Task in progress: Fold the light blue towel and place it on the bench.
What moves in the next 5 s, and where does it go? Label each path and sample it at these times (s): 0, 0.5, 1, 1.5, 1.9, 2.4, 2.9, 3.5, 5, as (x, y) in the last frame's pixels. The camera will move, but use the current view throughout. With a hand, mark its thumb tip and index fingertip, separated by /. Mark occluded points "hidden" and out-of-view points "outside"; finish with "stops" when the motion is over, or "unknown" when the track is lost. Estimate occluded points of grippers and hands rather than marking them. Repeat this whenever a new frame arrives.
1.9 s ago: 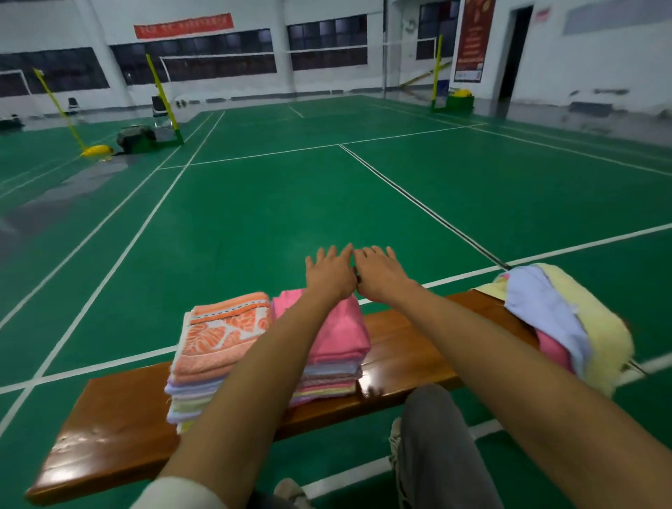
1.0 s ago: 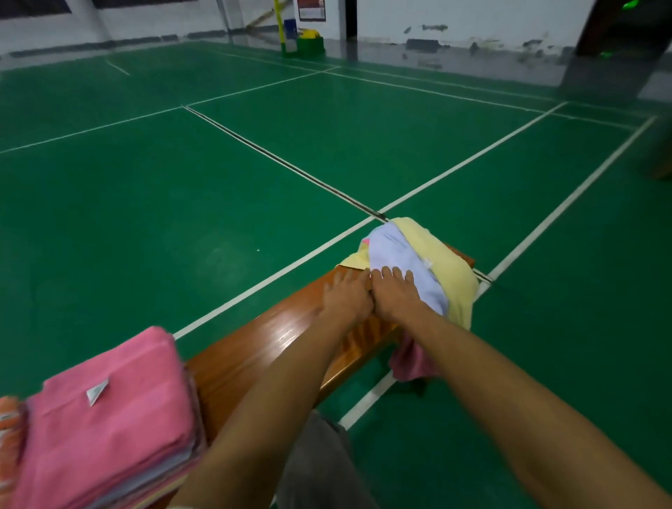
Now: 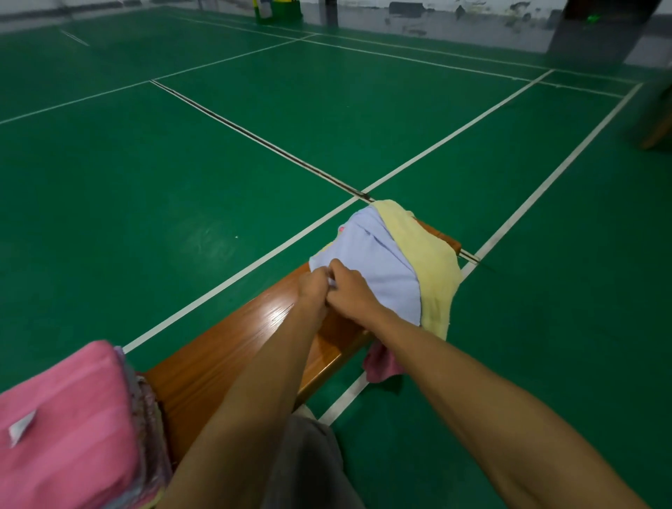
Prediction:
light blue towel: (373, 262) (336, 298) (300, 326) (303, 334) (303, 344) (265, 290) (219, 303) (230, 268) (208, 280)
left hand: (330, 278)/(334, 282) (288, 296)/(273, 312) (268, 363)/(253, 352) (291, 316)/(268, 298) unknown
right hand: (328, 280)/(327, 276) (331, 307)/(368, 300) (322, 336)/(352, 330) (317, 310)/(342, 289) (313, 294)/(317, 298) (258, 223)/(265, 226) (240, 153)/(256, 177) (300, 131)/(311, 154) (294, 163)/(291, 171)

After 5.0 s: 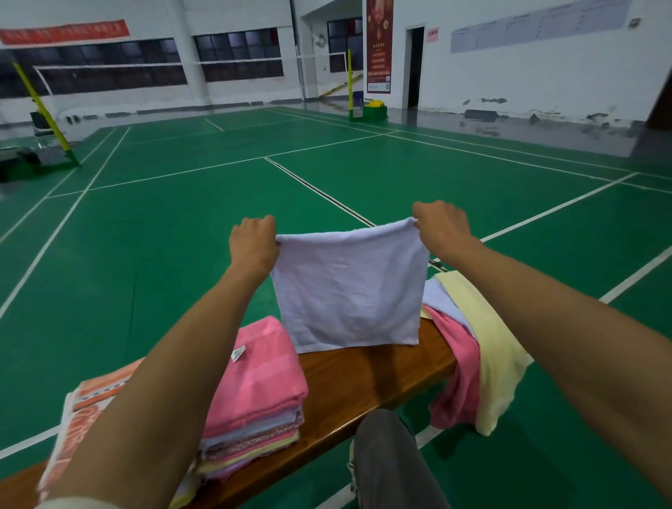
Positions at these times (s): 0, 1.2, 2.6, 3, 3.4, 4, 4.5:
light blue towel: (351, 289) (367, 296) (386, 365) (381, 362) (381, 363) (382, 357) (360, 372)
left hand: (268, 238)/(264, 236) (286, 230)/(285, 244) (316, 339)/(303, 335) (314, 341)/(310, 342) (359, 344)/(350, 326) (395, 359)/(380, 339) (342, 318)/(357, 336)
right hand: (430, 218)/(428, 223) (444, 217)/(438, 217) (444, 311)/(447, 313) (437, 309)/(436, 318) (418, 335)/(432, 335) (407, 324)/(413, 313) (346, 324)/(353, 325)

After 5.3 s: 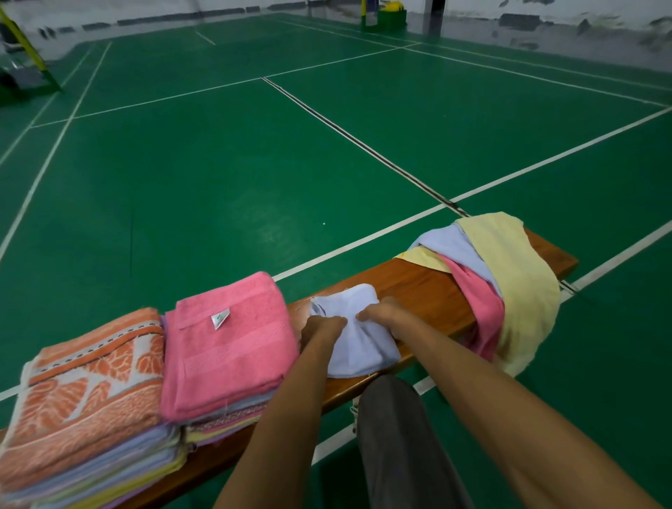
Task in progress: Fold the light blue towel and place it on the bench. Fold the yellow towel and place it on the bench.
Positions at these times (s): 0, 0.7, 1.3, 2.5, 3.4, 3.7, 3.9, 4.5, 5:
light blue towel: (353, 333) (324, 271) (233, 321) (246, 332) (221, 325) stops
yellow towel: (520, 283) (520, 283) (520, 283) (520, 283) (520, 283) (520, 283) (520, 283) (520, 283) (519, 257)
left hand: (345, 316)/(328, 323) (282, 251)/(275, 254) (161, 325)/(154, 321) (223, 316)/(210, 291) (276, 280)/(271, 271) (330, 268)/(325, 249) (372, 265)/(371, 246) (463, 269)/(459, 261) (479, 244)/(493, 266)
right hand: (356, 311)/(372, 312) (332, 257)/(349, 253) (247, 318)/(263, 307) (230, 310)/(235, 283) (288, 277)/(291, 258) (337, 269)/(337, 245) (378, 266)/(378, 243) (460, 265)/(481, 255) (488, 247)/(489, 258)

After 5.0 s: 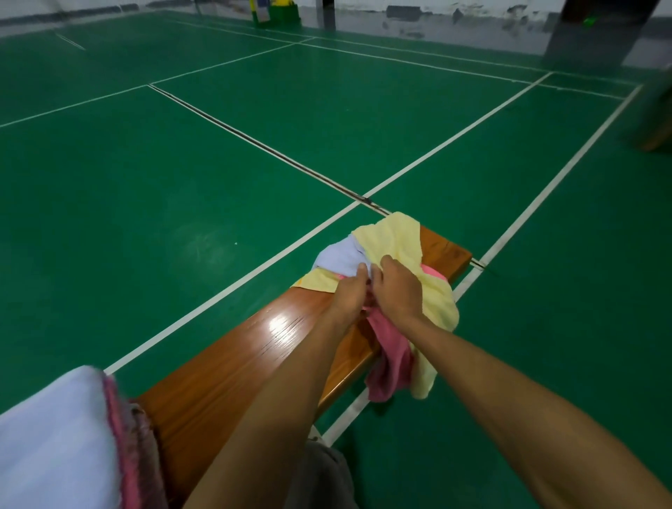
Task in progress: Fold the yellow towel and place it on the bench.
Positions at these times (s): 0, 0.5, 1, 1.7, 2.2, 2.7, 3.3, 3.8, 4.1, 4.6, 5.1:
yellow towel: (410, 268) (394, 306) (363, 347) (283, 327) (271, 304) (262, 361) (243, 346) (243, 329) (237, 324) (228, 313) (220, 320)
left hand: (364, 265)/(383, 286) (330, 256)/(341, 271) (298, 246)/(334, 259) (222, 262)/(229, 278) (152, 266)/(168, 291) (210, 271)/(209, 265) (175, 279)/(193, 280) (128, 247)/(148, 274) (79, 267)/(74, 290) outside/(18, 266) outside/(9, 269)
right hand: (377, 264)/(381, 274) (348, 251)/(348, 262) (316, 239)/(312, 263) (240, 220)/(252, 251) (254, 219)/(224, 261) (221, 287)/(187, 281) (200, 250)/(220, 254) (261, 203)/(255, 236) (276, 211)/(283, 218) (257, 215)/(258, 234) (280, 173)/(288, 216)

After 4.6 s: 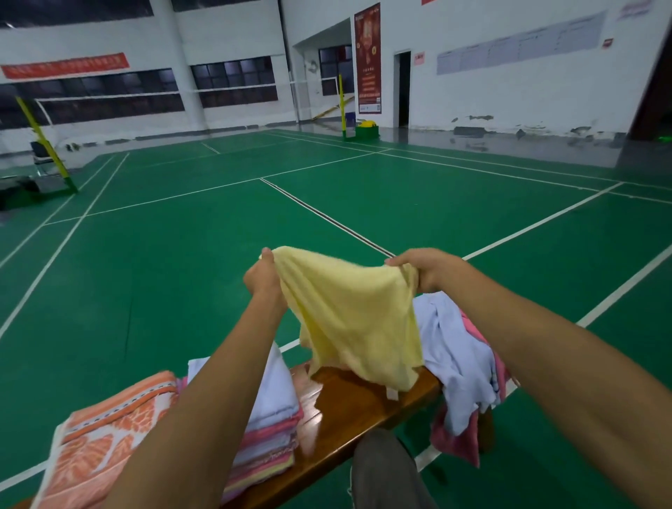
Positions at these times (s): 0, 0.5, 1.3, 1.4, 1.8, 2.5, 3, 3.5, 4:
yellow towel: (355, 315) (346, 321) (353, 309) (353, 310) (356, 311) (347, 293) (348, 284) (372, 358) (372, 382)
left hand: (269, 252)/(276, 264) (259, 259)/(264, 267) (268, 268)/(274, 258) (259, 268)/(271, 262) (253, 263)/(262, 261) (256, 248)/(256, 251) (257, 228)/(257, 231) (292, 336)/(289, 338) (301, 348)/(301, 349)
right hand: (387, 254)/(387, 265) (401, 234)/(402, 259) (412, 248)/(404, 234) (421, 247)/(409, 245) (433, 239)/(423, 239) (416, 228)/(417, 244) (424, 205)/(425, 220) (435, 306)/(439, 315) (425, 317)/(428, 324)

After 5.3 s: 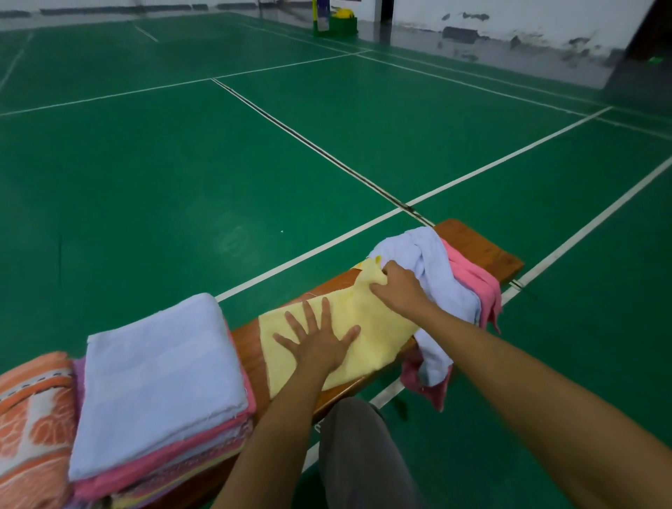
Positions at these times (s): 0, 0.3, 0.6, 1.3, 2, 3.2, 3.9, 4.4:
yellow towel: (341, 331) (326, 343) (312, 352) (311, 346) (328, 315) outside (2, 459) (15, 454)
left hand: (356, 322)/(322, 299) (309, 305)/(306, 304) (278, 311)/(290, 333) (276, 325)/(249, 329) (301, 297)/(282, 301) outside outside outside
right hand: (372, 280)/(381, 277) (320, 292)/(330, 286) (292, 313)/(294, 331) (321, 335)/(333, 326) (338, 290)/(353, 282) (14, 416)/(66, 381) outside/(10, 381) (2, 421)/(19, 370)

